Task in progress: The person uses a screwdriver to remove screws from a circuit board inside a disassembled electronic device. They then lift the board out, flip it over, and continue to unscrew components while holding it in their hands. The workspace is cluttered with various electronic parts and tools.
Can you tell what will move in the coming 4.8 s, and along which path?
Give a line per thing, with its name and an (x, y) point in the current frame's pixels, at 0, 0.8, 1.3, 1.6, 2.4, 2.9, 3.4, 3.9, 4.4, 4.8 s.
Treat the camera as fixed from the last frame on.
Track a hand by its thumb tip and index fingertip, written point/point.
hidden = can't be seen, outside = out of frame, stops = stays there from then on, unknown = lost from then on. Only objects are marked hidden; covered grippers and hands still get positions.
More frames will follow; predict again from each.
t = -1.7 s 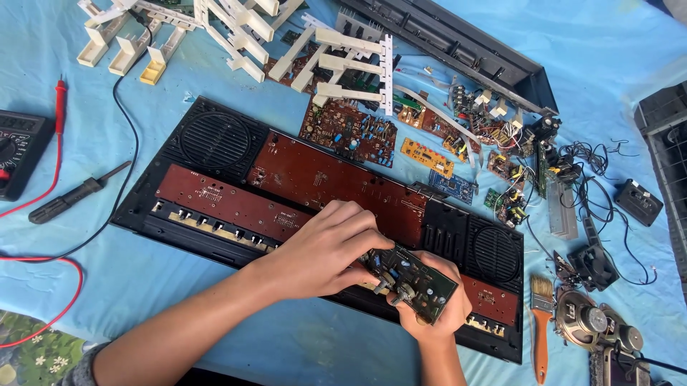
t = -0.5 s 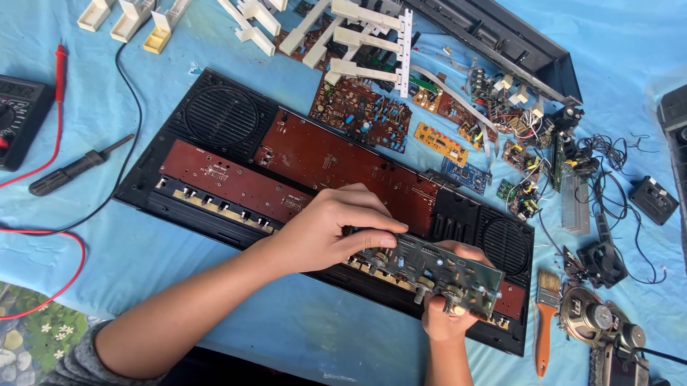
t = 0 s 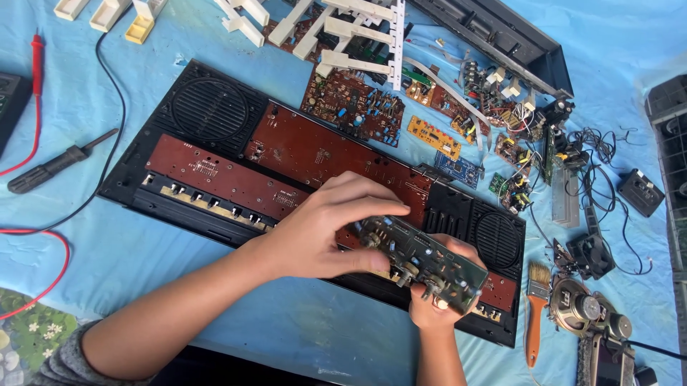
long green circuit board with knobs: (413, 258) (392, 264) (396, 268) (395, 260) (393, 266) (385, 264) (393, 268) (394, 269) (386, 262) (387, 261)
left hand: (388, 270)/(408, 213) (377, 304)/(404, 234) (378, 302)/(399, 243) (384, 291)/(400, 237) (381, 276)/(395, 243) (377, 304)/(384, 245) (378, 273)/(392, 244) (372, 318)/(398, 243) (381, 312)/(395, 239) (380, 313)/(394, 236)
right hand: (417, 289)/(452, 247) (404, 287)/(434, 253) (400, 294)/(438, 251) (416, 289)/(436, 237) (401, 294)/(428, 250) (383, 299)/(418, 252) (402, 295)/(429, 253) (406, 303)/(436, 257) (393, 299)/(427, 254) (394, 299)/(428, 251)

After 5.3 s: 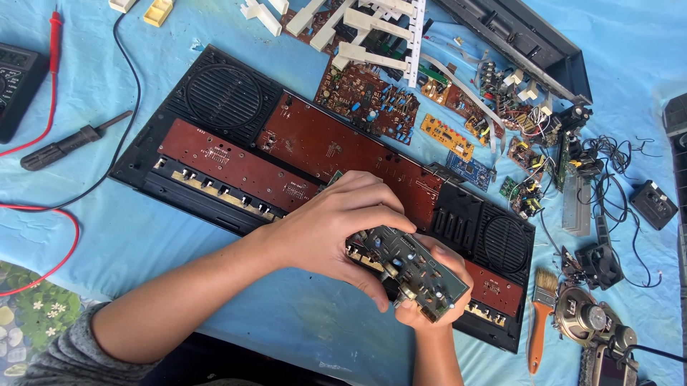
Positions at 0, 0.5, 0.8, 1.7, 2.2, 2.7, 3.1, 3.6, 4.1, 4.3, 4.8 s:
long green circuit board with knobs: (397, 259) (398, 258) (394, 255) (396, 251) (395, 247) (397, 246) (396, 245) (399, 241) stops
left hand: (382, 312)/(412, 231) (388, 310)/(410, 230) (389, 305)/(409, 228) (416, 293)/(421, 294) (412, 288)/(411, 289) (414, 285)/(406, 287) (415, 281)/(402, 289) (368, 240)/(371, 250) (407, 281)/(416, 262) (413, 289)/(419, 265) (412, 288)/(412, 268)
right hand: (403, 299)/(440, 254) (401, 299)/(438, 251) (402, 295)/(436, 248) (402, 269)/(433, 248) (398, 263)/(431, 247) (379, 273)/(432, 247) (384, 273)/(432, 247) (389, 278)/(434, 247) (394, 266)/(436, 243) (390, 270)/(435, 244) (388, 280)/(434, 245)

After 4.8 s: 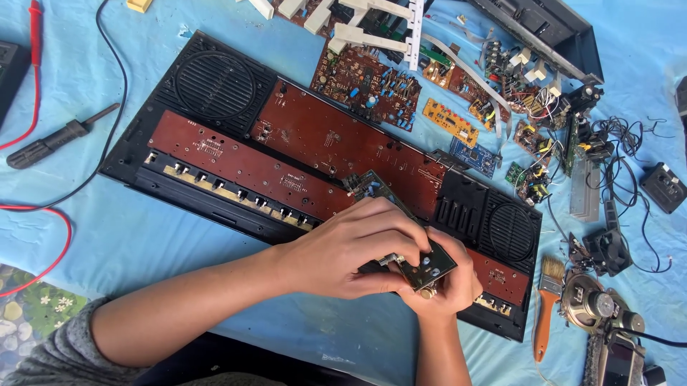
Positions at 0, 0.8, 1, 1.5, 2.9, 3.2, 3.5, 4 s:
long green circuit board with knobs: (401, 234) (402, 232) (402, 232) (410, 237) (464, 250) (465, 249) (464, 248) (466, 262)
left hand: (413, 283)/(413, 262) (407, 272)/(407, 262) (408, 275)/(407, 263) (401, 276)/(418, 239) (399, 251)/(417, 199) (398, 247)/(415, 197) (394, 241)/(414, 196) (398, 252)/(420, 206)
right hand: (388, 273)/(436, 236) (395, 266)/(438, 238) (394, 266)/(437, 239) (406, 262)/(443, 231) (516, 289)/(515, 234) (506, 319)/(524, 231) (447, 262)/(498, 235) (441, 273)/(492, 237)

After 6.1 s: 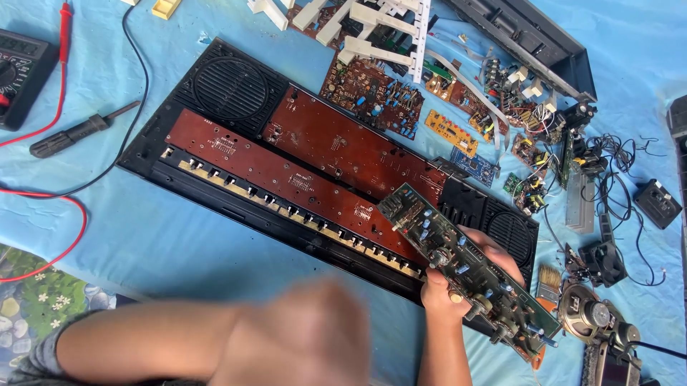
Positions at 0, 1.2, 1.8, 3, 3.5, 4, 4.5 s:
long green circuit board with knobs: (467, 272) (443, 270) (443, 272) (441, 264) (441, 261) (432, 263) (434, 266)
left hand: (332, 366)/(369, 360) (370, 238)/(383, 184) (370, 241)/(385, 188) (368, 245)/(389, 183) (368, 234)/(384, 180) (365, 235)/(383, 180) (364, 244)/(376, 190)
right hand: (431, 271)/(489, 251) (415, 287)/(464, 259) (414, 289)/(466, 261) (428, 265)/(470, 248) (423, 264)/(464, 239) (416, 277)/(466, 251) (418, 279)/(466, 248)

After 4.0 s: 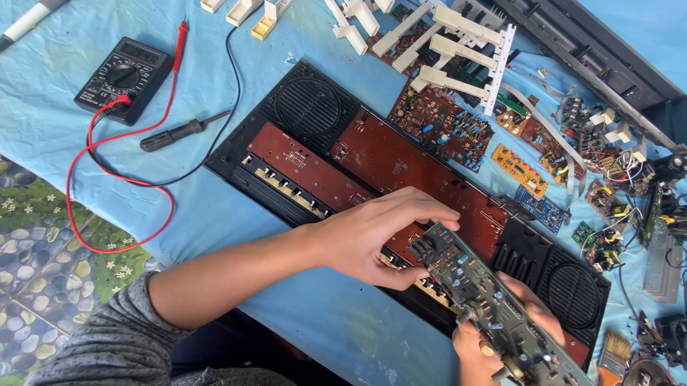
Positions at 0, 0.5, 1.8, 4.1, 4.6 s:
long green circuit board with knobs: (494, 311) (496, 315) (519, 317) (504, 325) (473, 315)
left hand: (427, 270)/(455, 219) (426, 280)/(448, 229) (433, 268)/(456, 222) (433, 273)/(461, 229) (440, 250)/(447, 239)
right hand: (470, 320)/(530, 303) (472, 323)/(531, 301) (478, 311)/(543, 297) (487, 328)/(537, 320) (497, 330)/(498, 288)

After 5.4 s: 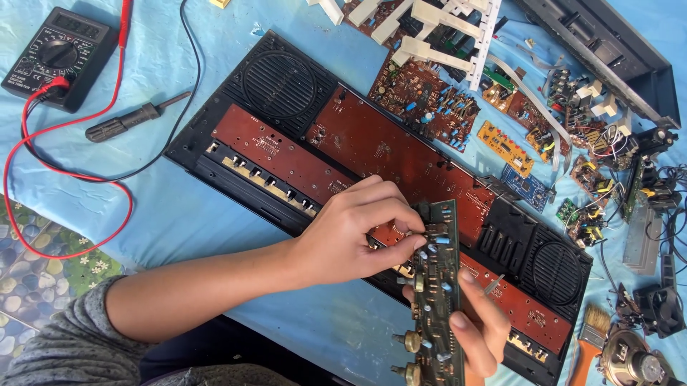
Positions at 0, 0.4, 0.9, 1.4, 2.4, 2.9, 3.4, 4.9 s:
long green circuit board with knobs: (437, 300) (433, 301) (418, 300) (416, 301) (424, 298) (494, 300) (433, 312) (432, 313)
left hand: (424, 238)/(420, 232) (424, 236)/(417, 233) (405, 226)/(405, 229) (407, 228)/(407, 229) (418, 223)/(408, 225) (412, 277)/(447, 186) (399, 264)/(439, 212) (397, 260)/(435, 219)
right hand: (425, 318)/(455, 308) (411, 300)/(451, 305) (397, 281)/(429, 305) (395, 288)/(429, 311) (399, 282)/(440, 310) (461, 294)/(534, 291) (433, 325)/(457, 322) (451, 323)/(448, 284)

